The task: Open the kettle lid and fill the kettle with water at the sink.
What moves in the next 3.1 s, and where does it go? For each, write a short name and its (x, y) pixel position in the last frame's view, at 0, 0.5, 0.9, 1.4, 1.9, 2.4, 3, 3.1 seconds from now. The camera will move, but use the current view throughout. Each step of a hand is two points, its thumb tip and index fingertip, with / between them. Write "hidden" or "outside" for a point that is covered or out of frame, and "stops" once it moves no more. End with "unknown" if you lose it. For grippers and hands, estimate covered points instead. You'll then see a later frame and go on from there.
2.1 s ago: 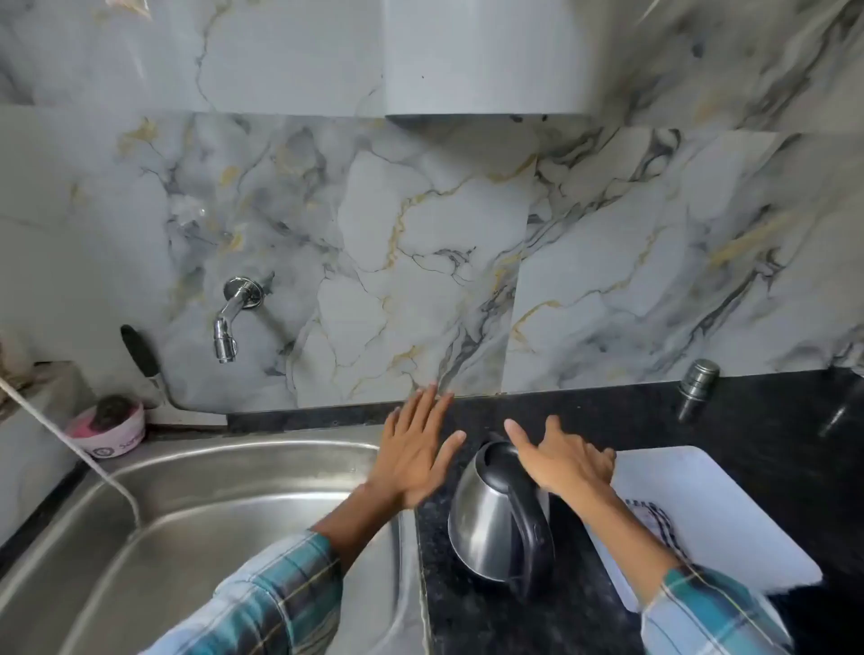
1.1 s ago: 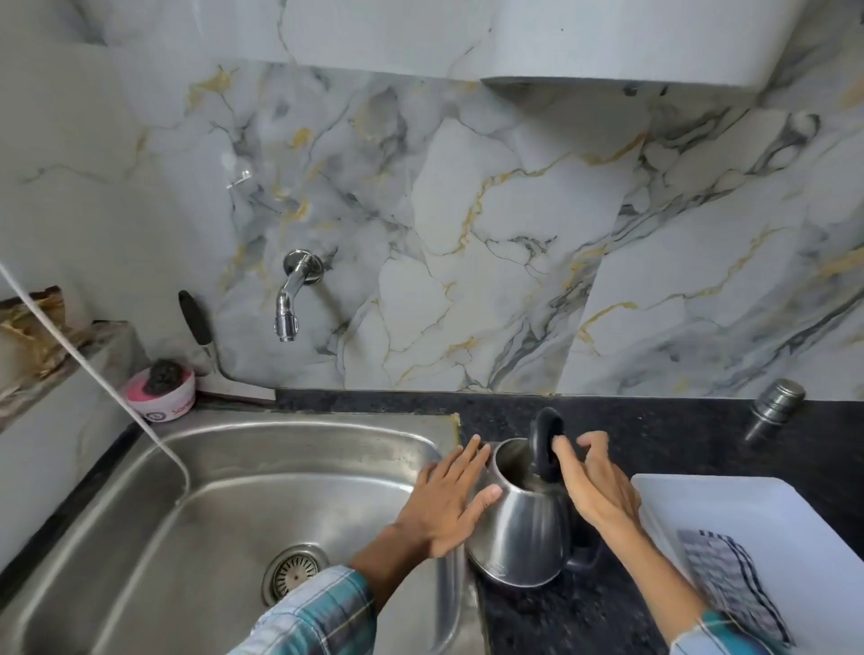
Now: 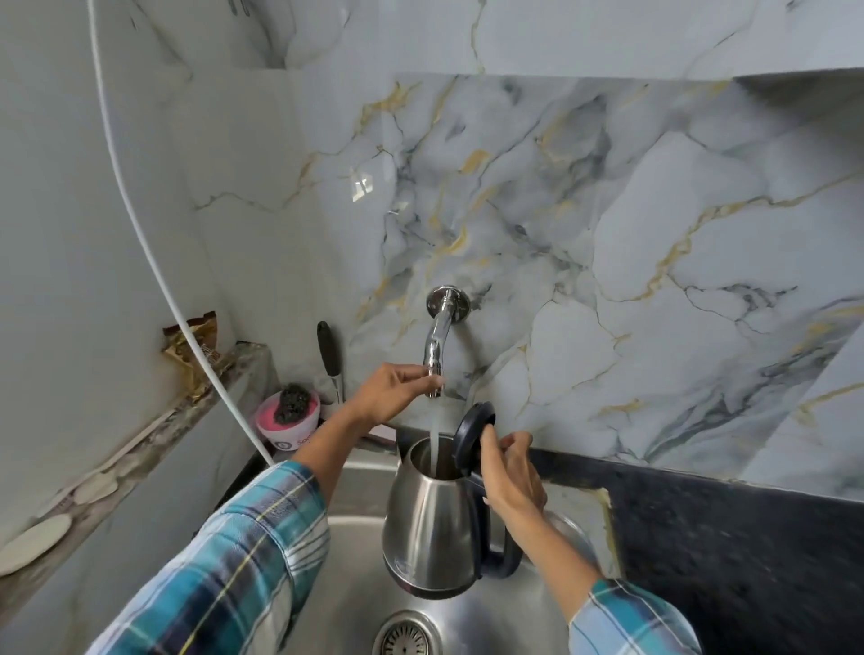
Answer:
steel kettle with black lid and handle: (435, 517) (440, 507) (440, 501) (438, 513) (435, 522) (433, 515) (428, 500) (440, 499)
left hand: (441, 379)/(441, 391) (435, 365)/(438, 321) (434, 368)/(438, 324) (433, 368)/(438, 325) (433, 368)/(438, 325) (434, 372)/(424, 334) (448, 375)/(434, 376) (471, 379)/(441, 367)
right hand: (489, 426)/(500, 447) (489, 417)/(502, 436) (487, 410)/(500, 424) (486, 417)/(498, 433) (484, 417)/(495, 437) (484, 413)/(493, 436) (485, 411)/(489, 424) (497, 411)/(502, 428)

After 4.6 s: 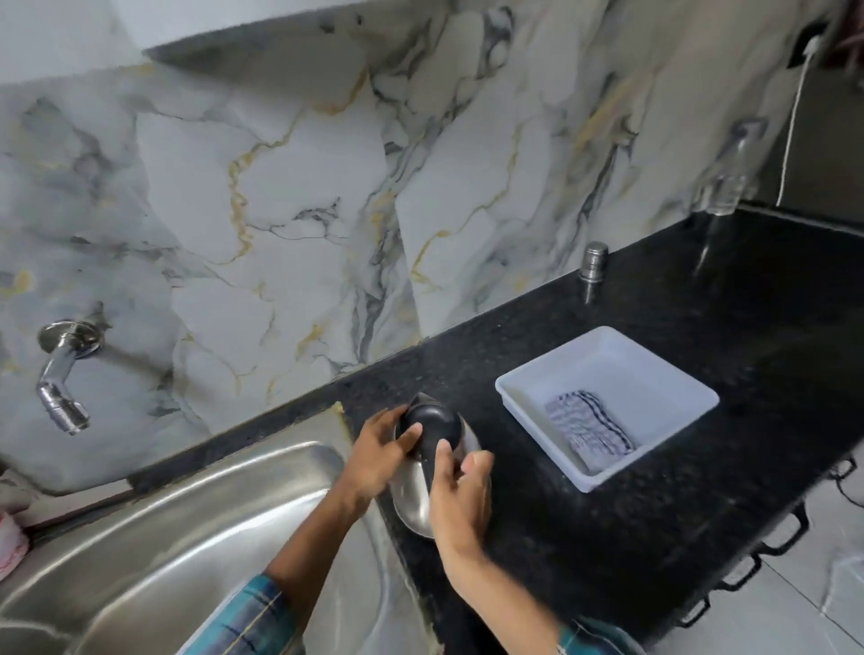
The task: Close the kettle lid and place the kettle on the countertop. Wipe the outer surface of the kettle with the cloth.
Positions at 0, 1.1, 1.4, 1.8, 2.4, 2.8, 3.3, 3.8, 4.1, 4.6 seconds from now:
steel kettle with black lid and handle: (432, 466) (433, 454) (436, 447) (439, 442) (438, 439) (439, 437) (431, 428) (421, 427) (418, 428) (457, 461)
checkered cloth: (590, 428) (554, 400) (493, 397) (508, 383) (456, 418) (448, 423) (444, 420) (451, 440) (451, 419) (480, 434)
left hand: (422, 425)/(425, 412) (420, 435)/(398, 391) (419, 422)/(405, 385) (426, 421)/(408, 384) (426, 416)/(413, 382) (424, 407)/(411, 381) (426, 408)/(411, 380) (409, 413)/(406, 369) (420, 387)/(386, 367) (447, 444)/(440, 391)
right hand: (444, 442)/(455, 466) (567, 409)/(569, 396) (511, 421)/(512, 392) (532, 405)/(528, 371) (462, 422)/(461, 404) (437, 448)/(453, 413) (438, 440)/(452, 406) (440, 453)/(456, 430) (455, 406)/(448, 395) (468, 410)/(444, 405)

